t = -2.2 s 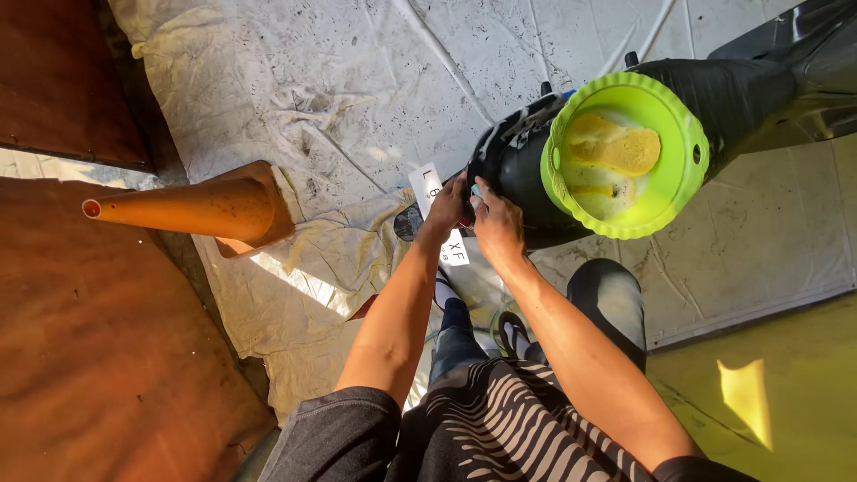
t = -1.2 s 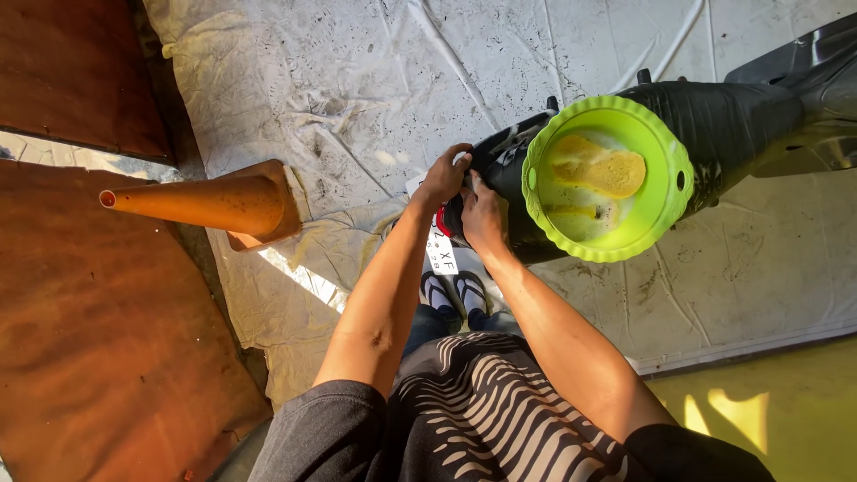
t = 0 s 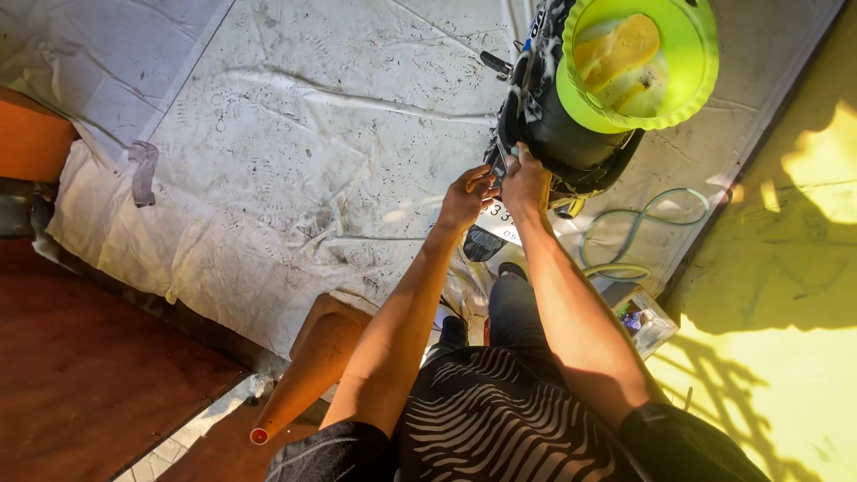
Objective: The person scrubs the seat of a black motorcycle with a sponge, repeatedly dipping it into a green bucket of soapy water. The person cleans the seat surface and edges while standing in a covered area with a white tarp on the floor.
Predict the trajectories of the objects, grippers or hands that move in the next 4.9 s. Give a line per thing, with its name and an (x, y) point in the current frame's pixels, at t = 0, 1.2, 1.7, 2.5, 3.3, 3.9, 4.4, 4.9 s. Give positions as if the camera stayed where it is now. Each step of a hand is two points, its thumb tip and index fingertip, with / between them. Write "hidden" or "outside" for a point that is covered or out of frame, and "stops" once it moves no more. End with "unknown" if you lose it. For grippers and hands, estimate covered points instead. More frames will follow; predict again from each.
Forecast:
light blue garden hose: (637, 221) (586, 216) (623, 154) (621, 118) (629, 109) (644, 100) (644, 112) (669, 109)
left hand: (485, 182)/(486, 165) (520, 65)/(519, 64) (527, 63)/(530, 67) (525, 45)/(531, 48) (533, 30)/(542, 21) outside/(537, 31) (548, 6)/(551, 13) outside
right hand: (512, 160)/(516, 145) (518, 65)/(522, 65) (535, 29)/(542, 34) (530, 10)/(534, 15) (527, 1)/(530, 3) (527, 8)/(528, 15) outside/(530, 7) (530, 5)/(522, 25)

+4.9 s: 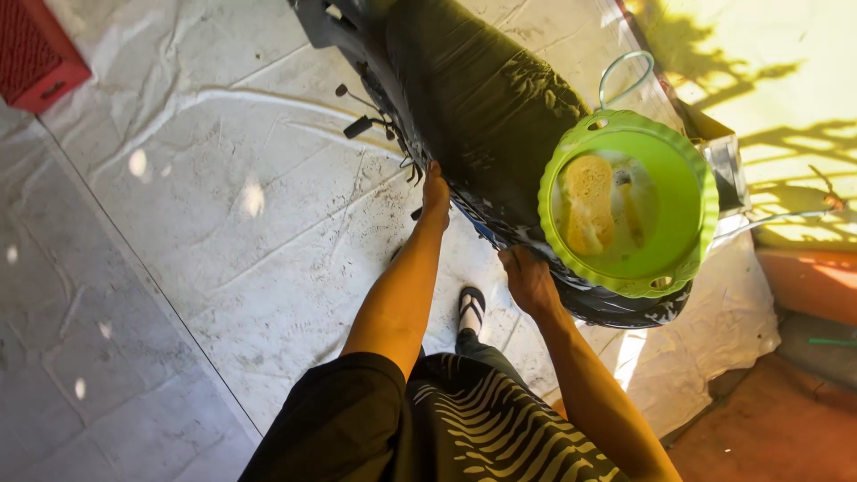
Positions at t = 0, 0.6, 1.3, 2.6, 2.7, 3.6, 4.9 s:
light blue garden hose: (737, 230) (503, 269) (492, 255) (543, 331) (555, 343) (553, 354) (522, 298)
left hand: (435, 160)/(433, 158) (414, 128)/(414, 119) (409, 131)/(405, 121) (461, 196)/(473, 223) (458, 193)/(457, 212) (464, 216)/(464, 208) (443, 213)/(443, 189)
right hand: (502, 251)/(507, 258) (434, 166)/(435, 172) (415, 148)/(418, 144) (495, 225)/(499, 221) (508, 238)/(511, 232) (497, 241)/(496, 243) (456, 190)/(457, 194)

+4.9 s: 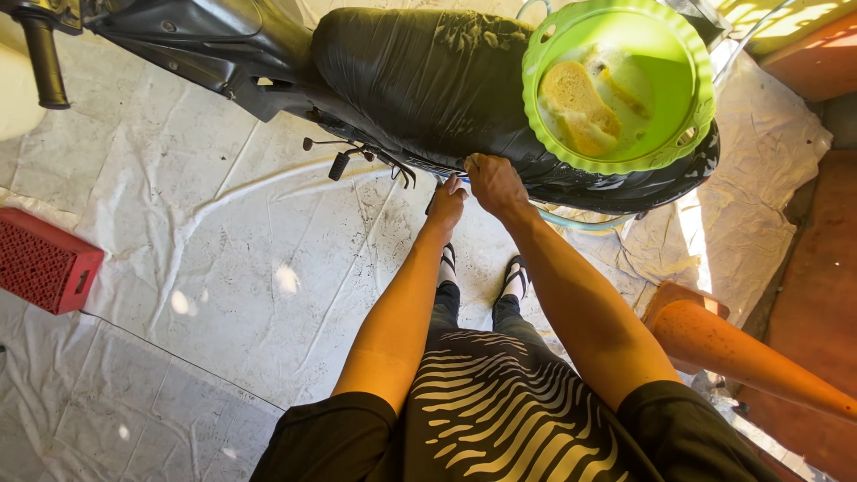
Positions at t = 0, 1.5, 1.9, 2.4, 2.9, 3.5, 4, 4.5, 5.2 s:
light blue garden hose: (583, 225) (770, 245) (775, 235) (710, 256) (615, 228) (605, 223) (628, 236) (726, 232) (798, 215)
left hand: (466, 193)/(453, 173) (669, 208)/(659, 190) (698, 172)/(690, 161) (514, 200)/(511, 199) (439, 171)/(433, 168) (433, 165)/(432, 169) (508, 205)/(504, 191) (591, 218)/(596, 205) (692, 196)/(701, 192)
right hand: (468, 165)/(470, 169) (722, 174)/(711, 174) (715, 190)/(705, 188) (613, 206)/(610, 204) (503, 176)/(505, 181) (483, 176)/(487, 178) (524, 191)/(527, 191) (661, 190)/(656, 187) (750, 193)/(744, 183)

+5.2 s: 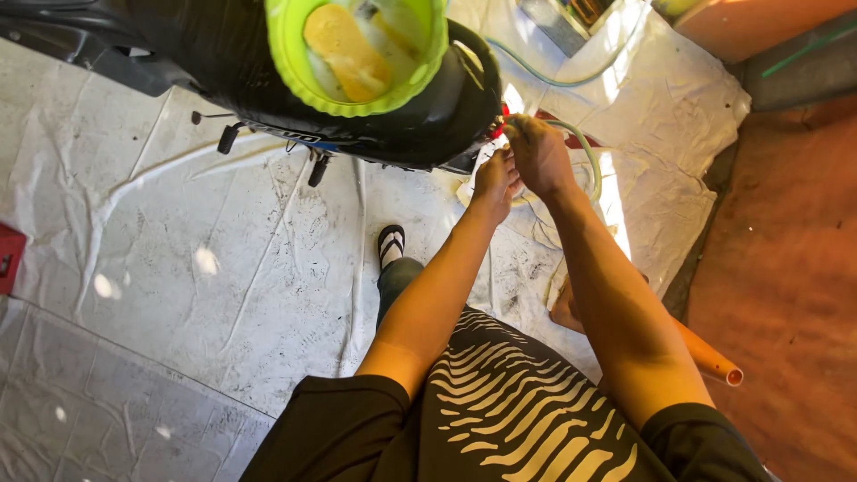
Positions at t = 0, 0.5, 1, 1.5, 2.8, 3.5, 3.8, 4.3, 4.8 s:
light blue garden hose: (589, 158) (593, 52) outside outside outside stops
left hand: (507, 145)/(520, 142) (623, 79)/(630, 78) outside outside outside outside outside outside (347, 103)/(330, 89)
right hand: (504, 129)/(505, 121) (666, 65)/(663, 60) outside outside outside outside outside outside (355, 71)/(319, 43)

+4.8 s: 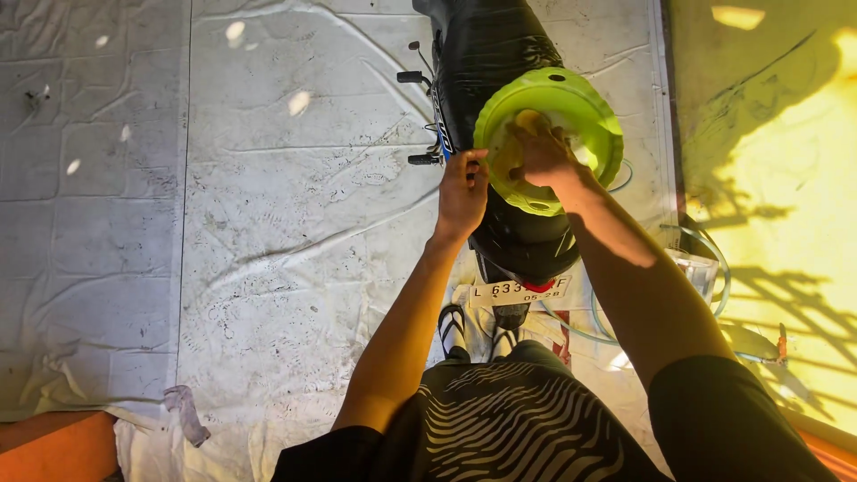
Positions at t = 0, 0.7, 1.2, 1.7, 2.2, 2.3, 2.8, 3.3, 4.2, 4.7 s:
yellow sponge: (522, 137) (530, 144) (549, 136) (549, 117) (553, 121) (555, 118) (547, 111) (556, 114) (573, 126) (555, 114)
left hand: (477, 162)/(480, 146) (503, 117)/(505, 104) (502, 95)/(511, 89) (522, 94)/(532, 90) (551, 95)/(559, 95) (554, 90)/(560, 89) (534, 81)/(568, 71) (548, 78)/(564, 81) (541, 82)/(559, 83) (559, 69)/(570, 70)
right hand: (505, 155)/(510, 120) (543, 141)/(542, 124) (544, 119)/(562, 108) (562, 82)/(575, 91) (546, 98)/(576, 82) (554, 100)/(581, 82) (541, 105)/(558, 109) (545, 106)/(567, 94) (573, 101)/(576, 127) (565, 73)/(586, 93)

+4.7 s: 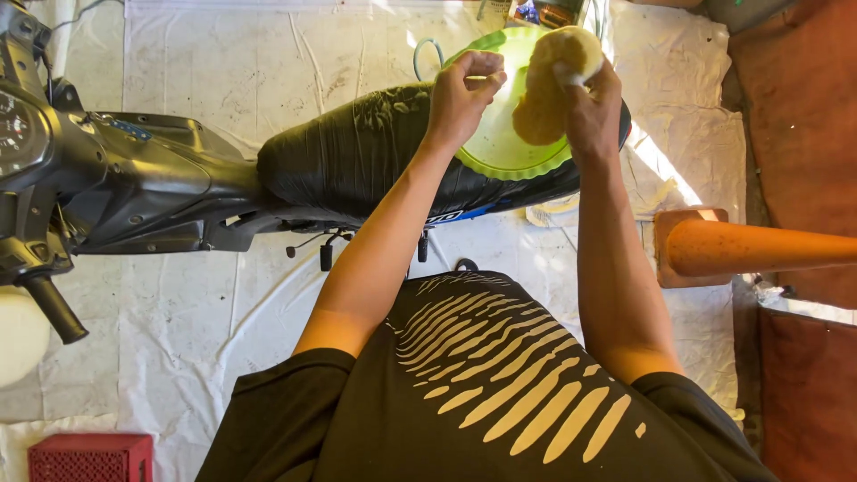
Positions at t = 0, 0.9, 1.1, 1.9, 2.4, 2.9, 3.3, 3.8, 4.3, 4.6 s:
yellow sponge: (553, 84) (538, 165) (506, 208) (462, 228) (449, 226) (536, 208) (529, 198) (524, 199) (512, 203) (514, 200)
left hand: (504, 77)/(501, 66) (431, 129)/(432, 130) (420, 169)/(421, 165) (403, 220)/(402, 193) (418, 227)/(419, 200) (444, 216)/(446, 190) (465, 234)/(466, 204) (470, 233)/(471, 214) (462, 236)/(465, 218) (456, 233)/(460, 217)
right hand: (555, 63)/(561, 45) (555, 152)/(567, 143) (521, 200)/(533, 190) (481, 217)/(490, 219) (463, 214)/(472, 223) (555, 208)/(569, 217) (515, 195)/(563, 182) (519, 186)/(554, 180) (523, 192)/(538, 194) (539, 183)/(555, 181)

